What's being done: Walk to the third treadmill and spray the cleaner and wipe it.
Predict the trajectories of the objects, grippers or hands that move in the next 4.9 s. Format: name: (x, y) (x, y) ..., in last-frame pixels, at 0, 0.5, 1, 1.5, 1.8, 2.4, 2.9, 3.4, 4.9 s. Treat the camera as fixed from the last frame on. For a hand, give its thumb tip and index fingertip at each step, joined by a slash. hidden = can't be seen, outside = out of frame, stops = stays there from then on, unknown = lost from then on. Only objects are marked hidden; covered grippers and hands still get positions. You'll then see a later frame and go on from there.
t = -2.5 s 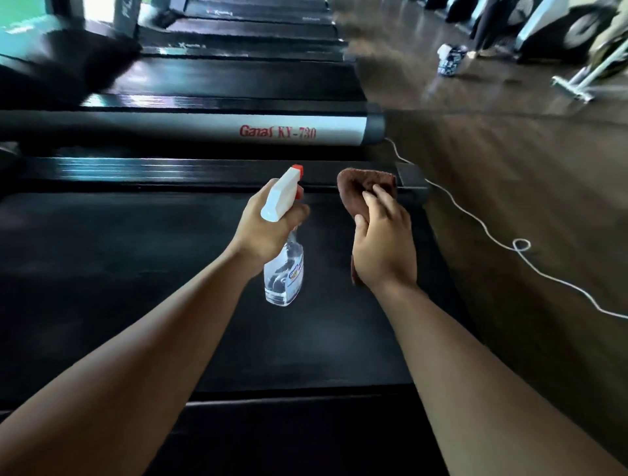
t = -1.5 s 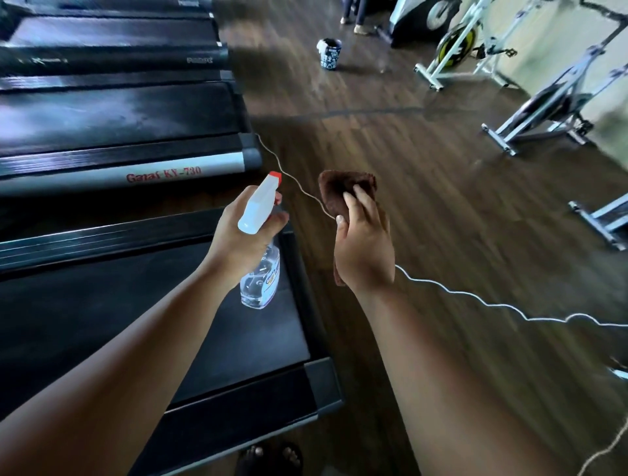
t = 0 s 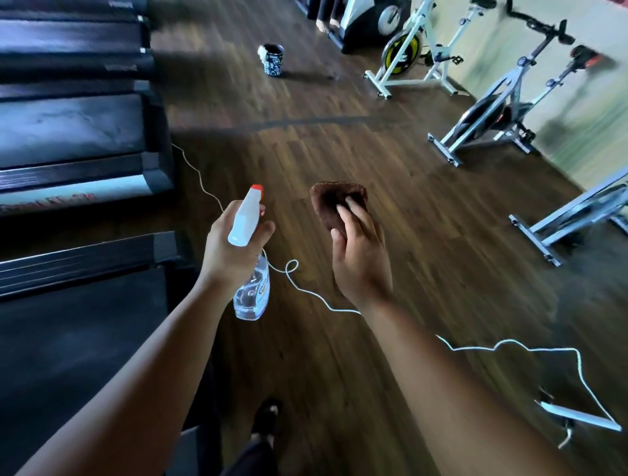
clear spray bottle with white and red nozzle: (254, 270) (232, 166) (197, 92) (151, 45) (99, 40) (22, 9) outside outside outside
brown cleaning cloth: (337, 208) (293, 114) (235, 51) (172, 11) (118, 3) outside outside outside outside
left hand: (271, 224)/(263, 215) (244, 132)/(238, 123) (200, 59)/(193, 52) (142, 12)/(133, 10) (86, 8)/(78, 6) outside outside outside outside
right hand: (338, 230)/(341, 207) (295, 130)/(295, 115) (241, 65)/(237, 52) (182, 23)/(175, 12) (132, 18)/(121, 3) outside outside outside outside

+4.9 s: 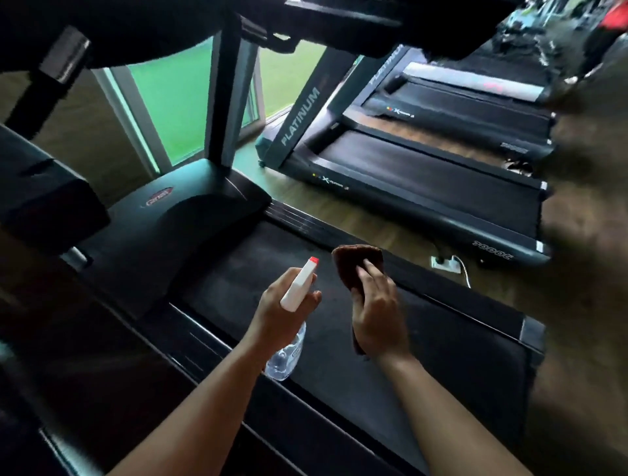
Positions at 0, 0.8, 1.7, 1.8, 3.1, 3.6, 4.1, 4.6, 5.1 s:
clear spray bottle with white and red nozzle: (289, 339) (319, 347) (321, 372) (315, 380) (228, 409) (223, 385) (215, 368) (195, 380) (212, 395)
brown cleaning cloth: (354, 269) (388, 325) (371, 367) (367, 373) (293, 384) (278, 357) (266, 350) (266, 352) (278, 367)
left hand: (321, 294)/(315, 282) (339, 325)/(340, 317) (338, 355)/(338, 349) (332, 363)/(332, 357) (246, 385)/(248, 374) (238, 356)/(237, 353) (225, 341)/(223, 341) (205, 349)/(203, 351) (230, 372)/(231, 368)
right hand: (356, 289)/(359, 269) (383, 340)/(391, 327) (366, 379)/(375, 367) (362, 386)/(372, 374) (288, 397)/(296, 384) (273, 370)/(280, 358) (263, 361)/(270, 349) (260, 365)/(269, 350) (274, 380)/(281, 366)

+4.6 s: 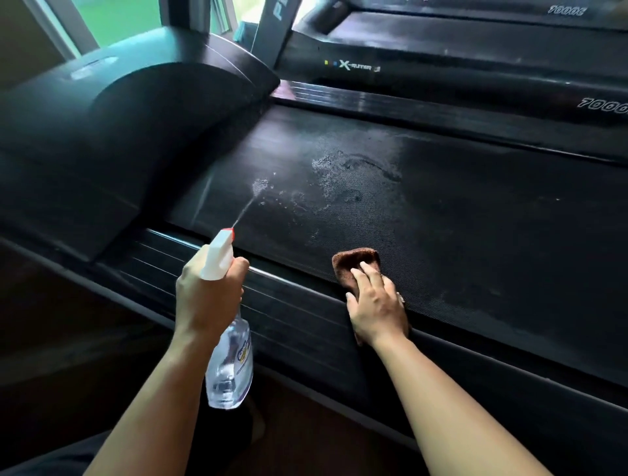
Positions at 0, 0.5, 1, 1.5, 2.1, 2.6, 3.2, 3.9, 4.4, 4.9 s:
clear spray bottle with white and red nozzle: (231, 334) (282, 348) (396, 394) (517, 425) (555, 407) (504, 433) (425, 420) (338, 333) (217, 265) (154, 232)
brown cleaning cloth: (352, 269) (389, 289) (516, 348) (594, 395) (594, 392) (591, 392) (597, 394) (511, 341) (352, 263) (272, 237)
left hand: (239, 260)/(234, 267) (321, 291)/(316, 285) (487, 348)/(461, 331) outside outside outside/(609, 405) (539, 380)/(526, 390) (390, 284)/(380, 264) (230, 211)/(223, 198) (151, 179)/(144, 176)
right hand: (347, 294)/(356, 267) (388, 314)/(392, 287) (513, 378)/(520, 350) (577, 428)/(596, 403) (572, 426)/(596, 402) (573, 427)/(597, 405) (580, 428)/(597, 403) (503, 375)/(512, 349) (350, 296)/(354, 268) (274, 266)/(275, 242)

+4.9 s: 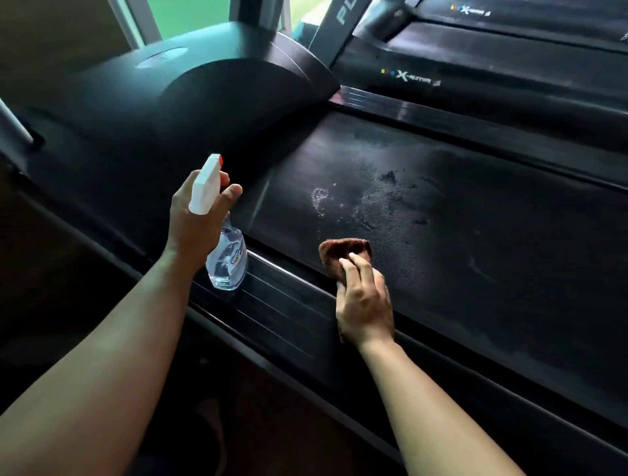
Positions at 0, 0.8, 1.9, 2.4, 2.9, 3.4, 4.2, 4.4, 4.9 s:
clear spray bottle with white and red nozzle: (225, 238) (202, 220) (205, 230) stops
brown cleaning cloth: (341, 257) (301, 266) (312, 262) (301, 210) (287, 199) (364, 199) (346, 184) (357, 223) (303, 179)
left hand: (238, 186)/(229, 182) (214, 194)/(160, 169) (340, 276)/(324, 246) (303, 245)/(303, 214) (297, 212)/(292, 190) (365, 218)/(371, 200) (348, 203)/(354, 183) (352, 244)/(363, 232) (311, 202)/(309, 181)
right hand: (341, 289)/(344, 263) (298, 291)/(313, 264) (390, 302)/(403, 285) (374, 261)/(385, 246) (375, 245)/(389, 227) stops

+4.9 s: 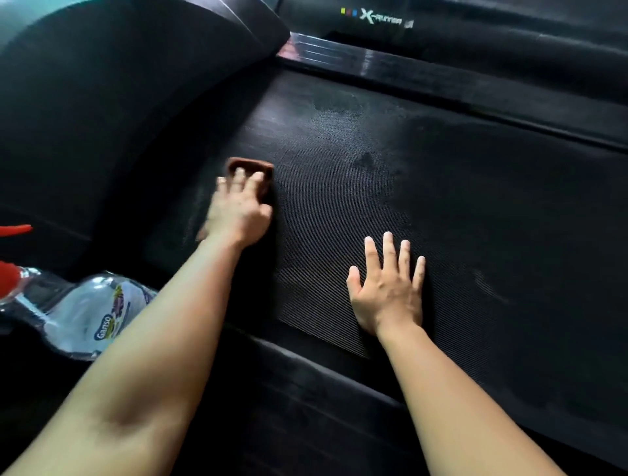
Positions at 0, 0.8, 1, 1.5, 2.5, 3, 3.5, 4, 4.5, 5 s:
brown cleaning cloth: (248, 177) (168, 164) (235, 131) (185, 188) (190, 171) (281, 235) (375, 215) (323, 245) (417, 259) (312, 190)
left hand: (264, 208)/(257, 178) (192, 183)/(177, 158) (249, 156)/(248, 132) (210, 217)/(194, 194) (208, 197)/(197, 174) (287, 277)/(285, 245) (379, 251)/(388, 219) (323, 286)/(328, 253) (413, 302)/(425, 269) (319, 220)/(314, 190)
right hand: (355, 267)/(372, 236) (315, 236)/(326, 207) (314, 237)/(326, 206) (316, 234)/(332, 203) (320, 231)/(338, 202) (341, 244)/(350, 222) (458, 324)/(469, 295) (471, 329)/(482, 297) stops

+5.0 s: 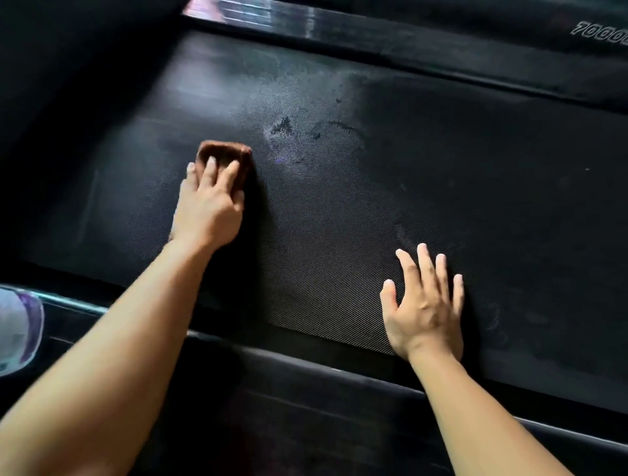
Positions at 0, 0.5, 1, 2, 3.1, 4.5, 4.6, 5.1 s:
brown cleaning cloth: (224, 162) (368, 212) (283, 149) (334, 201) (278, 239) (409, 240) (429, 271) (363, 211)
left hand: (237, 194)/(228, 162) (364, 254)/(373, 226) (295, 179)/(292, 150) (338, 244)/(344, 212) (292, 286)/(286, 246) (416, 277)/(418, 241) (430, 317)/(430, 279) (380, 241)/(369, 207)
right hand: (392, 282)/(403, 251) (391, 283)/(403, 253) (391, 283)/(403, 252) (391, 284)/(403, 251) (391, 283)/(403, 250) (449, 295)/(444, 268) (485, 308)/(480, 279) (515, 332)/(515, 297)

